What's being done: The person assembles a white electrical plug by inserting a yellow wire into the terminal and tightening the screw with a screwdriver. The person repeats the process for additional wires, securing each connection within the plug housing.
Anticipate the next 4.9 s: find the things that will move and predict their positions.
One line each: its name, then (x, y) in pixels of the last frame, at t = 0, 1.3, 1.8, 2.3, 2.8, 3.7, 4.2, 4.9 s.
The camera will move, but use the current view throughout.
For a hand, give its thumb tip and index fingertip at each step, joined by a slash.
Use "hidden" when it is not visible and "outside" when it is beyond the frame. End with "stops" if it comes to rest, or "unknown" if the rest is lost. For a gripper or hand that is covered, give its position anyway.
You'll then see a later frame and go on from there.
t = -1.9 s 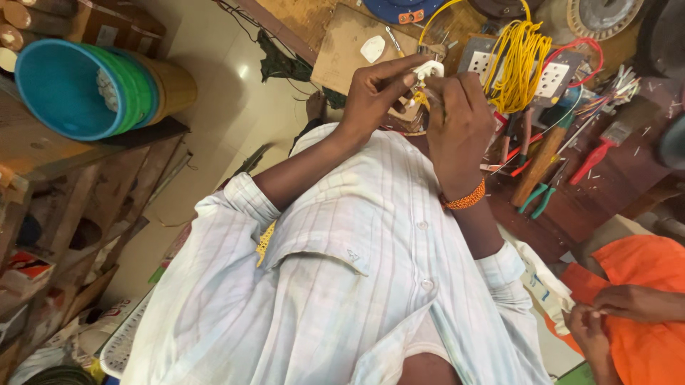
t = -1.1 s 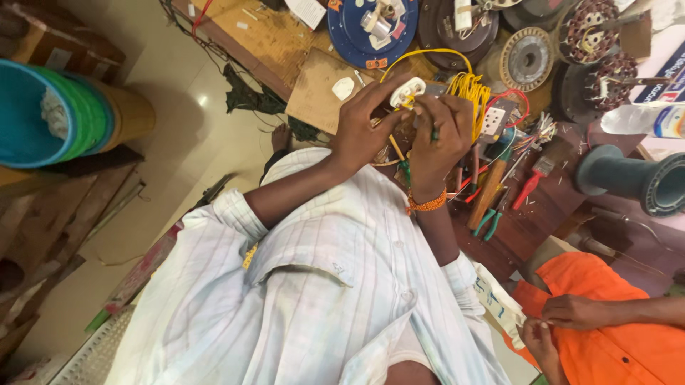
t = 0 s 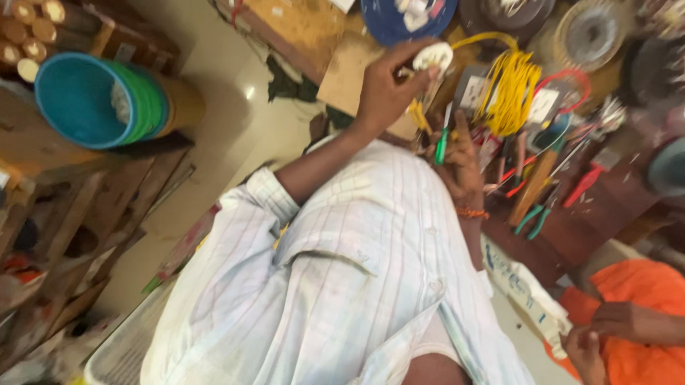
white electrical plug: (432, 58) (445, 63) (441, 64) (443, 59) (440, 50) (434, 53) (435, 38) (480, 36)
green-handled screwdriver: (442, 141) (532, 121) (479, 114) (469, 112) (468, 99) (474, 83) (463, 76) (511, 105)
yellow wire: (487, 36) (498, 48) (492, 42) (493, 43) (490, 43) (500, 54) (506, 65) (527, 52)
left hand: (432, 71)/(433, 43) (447, 74)/(455, 53) (446, 73)/(455, 52) (447, 66)/(452, 50) (446, 54)/(450, 34) (439, 56)/(447, 41) (445, 42)/(446, 17) (471, 53)/(487, 22)
right hand: (443, 154)/(460, 108) (519, 113)/(569, 116) (465, 112)/(497, 110) (460, 108)/(478, 111) (463, 95)/(483, 89) (456, 80)/(480, 69) (455, 88)/(475, 71) (529, 110)/(520, 94)

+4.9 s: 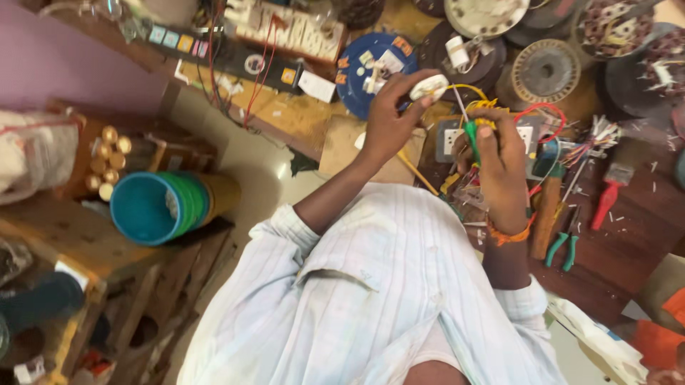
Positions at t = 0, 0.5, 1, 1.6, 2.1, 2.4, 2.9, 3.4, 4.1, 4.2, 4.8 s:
white electrical plug: (429, 88) (431, 102) (431, 101) (431, 99) (432, 97) (437, 95) (431, 90) (432, 92) (424, 87) (421, 86) (449, 94)
green-handled screwdriver: (469, 126) (455, 145) (457, 146) (454, 145) (454, 142) (456, 138) (459, 145) (460, 138) (446, 132) (444, 127) (455, 145)
yellow wire: (469, 88) (459, 80) (459, 79) (461, 81) (459, 80) (458, 79) (458, 78) (458, 78) (450, 75) (449, 72) (451, 82)
left hand: (428, 101)/(431, 77) (429, 115)/(436, 88) (431, 112)/(432, 90) (430, 111)/(429, 93) (430, 109)/(428, 92) (431, 109)/(434, 89) (433, 101)/(429, 86) (431, 104)/(428, 89) (421, 103)/(421, 83) (421, 102)/(420, 83) (439, 108)/(444, 88)
right hand: (482, 126)/(474, 117) (451, 149)/(459, 136) (456, 149)/(459, 138) (454, 150)/(457, 137) (454, 145)/(456, 134) (466, 138)/(461, 133) (456, 146)/(466, 137) (455, 140)/(465, 133) (445, 137)/(451, 124) (445, 135)/(448, 124) (465, 138)/(445, 142)

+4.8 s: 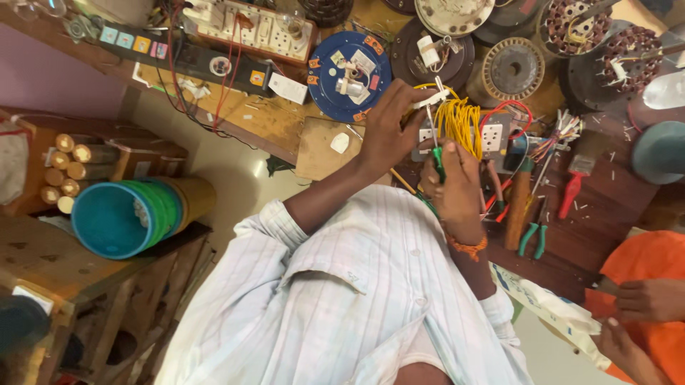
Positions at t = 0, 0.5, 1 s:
left hand: (421, 112)/(427, 92) (426, 112)/(434, 93) (431, 117)/(440, 98)

